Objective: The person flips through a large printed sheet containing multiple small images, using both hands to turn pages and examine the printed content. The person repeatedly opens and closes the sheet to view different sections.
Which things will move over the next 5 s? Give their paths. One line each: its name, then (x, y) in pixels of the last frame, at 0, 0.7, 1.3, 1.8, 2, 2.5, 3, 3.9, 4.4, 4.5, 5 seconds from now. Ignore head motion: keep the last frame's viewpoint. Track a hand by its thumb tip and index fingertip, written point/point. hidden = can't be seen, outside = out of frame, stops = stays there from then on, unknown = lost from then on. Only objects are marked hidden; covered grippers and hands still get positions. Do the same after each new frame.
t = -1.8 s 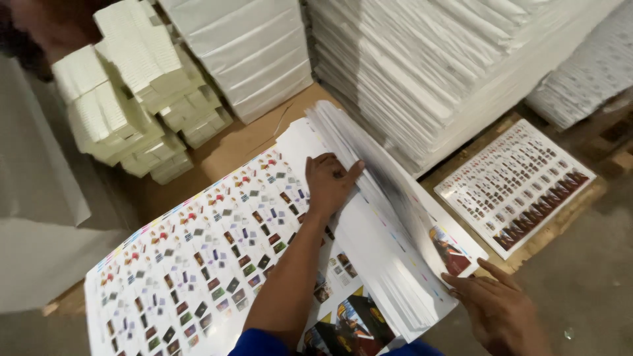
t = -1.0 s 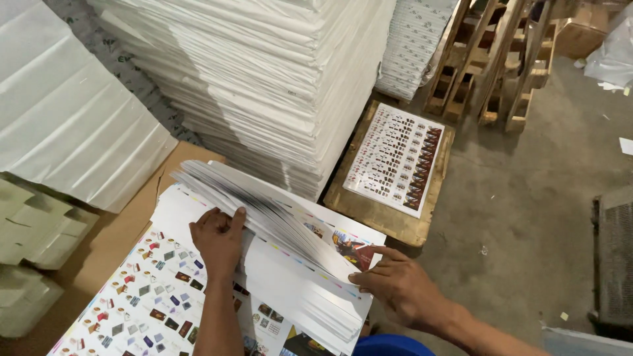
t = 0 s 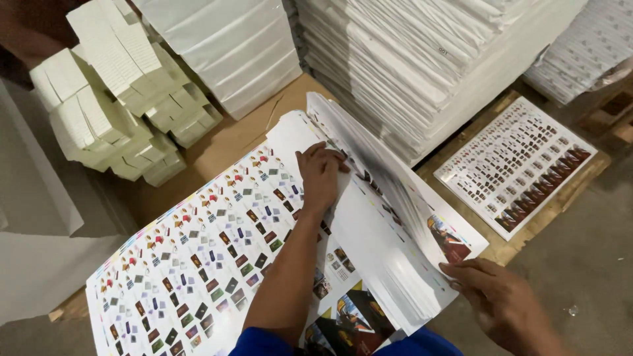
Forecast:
left hand: (334, 159)/(345, 172) (355, 159)/(339, 181) (355, 159)/(338, 178) (351, 167)/(342, 175) (346, 173)/(324, 137) (344, 151)/(345, 174) (356, 160)/(341, 181) (343, 172)/(350, 169) (353, 157)/(337, 176) stops
right hand: (460, 290)/(444, 271) (457, 286)/(443, 273) (457, 288)/(443, 273) (470, 284)/(453, 259) (471, 249)/(477, 245) (460, 293)/(436, 273) (460, 289)/(440, 273) (463, 259)/(461, 243) (453, 287)/(434, 272) (450, 287)/(434, 273) (453, 284)/(439, 267)

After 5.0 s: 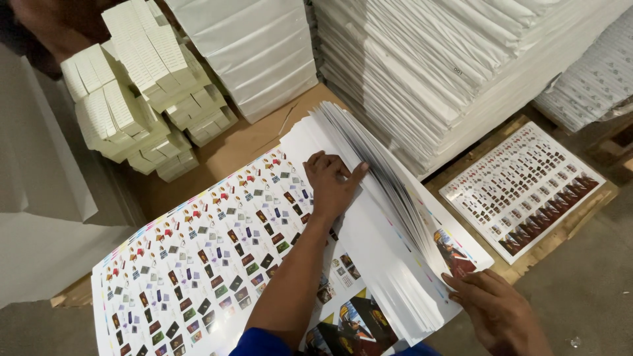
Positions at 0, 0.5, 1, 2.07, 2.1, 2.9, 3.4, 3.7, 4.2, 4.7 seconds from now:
left hand: (366, 168)/(348, 185) (361, 174)/(351, 185) (356, 178)/(365, 177) (367, 169)/(348, 188) (367, 169)/(348, 188) (353, 170)/(356, 179) (364, 165)/(346, 186) stops
right hand: (458, 299)/(445, 281) (457, 302)/(442, 282) (473, 285)/(463, 268) (462, 303)/(444, 283) (463, 303)/(444, 283) (467, 281)/(461, 257) (452, 306)/(437, 288) (457, 305)/(439, 287) (453, 300)/(443, 284) (464, 292)/(452, 276)

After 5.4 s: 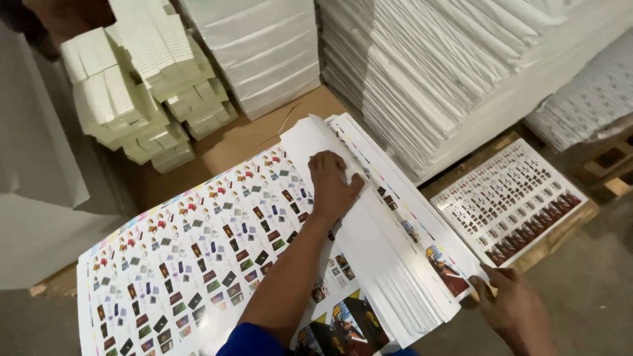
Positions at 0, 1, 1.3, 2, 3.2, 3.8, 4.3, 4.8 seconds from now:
left hand: (355, 176)/(344, 169) (353, 168)/(362, 183) (361, 164)/(359, 179) (371, 174)/(351, 188) (368, 177)/(356, 189) (350, 173)/(360, 183) (371, 171)/(353, 186) (373, 174)/(350, 190)
right hand: (475, 282)/(484, 270) (466, 300)/(455, 280) (467, 313)/(445, 298) (468, 311)/(448, 294) (459, 309)/(442, 295) (464, 303)/(455, 288) (465, 312)/(445, 298) (467, 312)/(450, 299)

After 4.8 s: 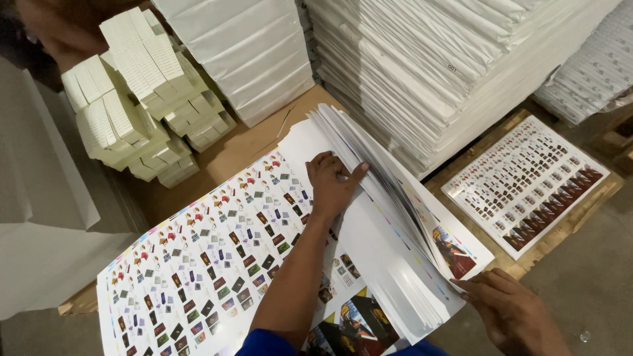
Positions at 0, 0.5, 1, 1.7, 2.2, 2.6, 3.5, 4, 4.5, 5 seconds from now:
left hand: (369, 169)/(348, 188) (367, 169)/(349, 188) (360, 179)/(357, 159) (367, 165)/(350, 184) (367, 168)/(349, 185) (366, 168)/(349, 185) (356, 180)/(363, 173) (359, 161)/(353, 186) (367, 168)/(351, 186) (367, 168)/(349, 186)
right hand: (476, 300)/(458, 288) (474, 302)/(453, 287) (477, 265)/(483, 267) (469, 301)/(451, 286) (469, 297)/(454, 283) (474, 299)/(455, 286) (486, 267)/(490, 266) (476, 303)/(458, 298) stops

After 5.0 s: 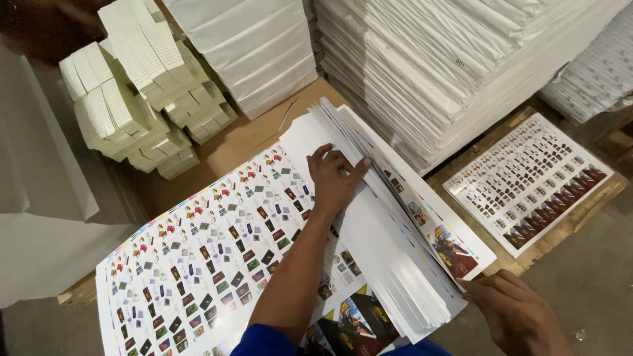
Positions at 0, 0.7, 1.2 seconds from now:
stack of large printed sheets: (361, 231) (353, 239) (308, 253)
left hand: (371, 164)/(352, 183) (360, 164)/(332, 143) (283, 146)/(289, 133)
right hand: (476, 302)/(461, 296) (426, 272)/(431, 235) (440, 233)/(444, 231)

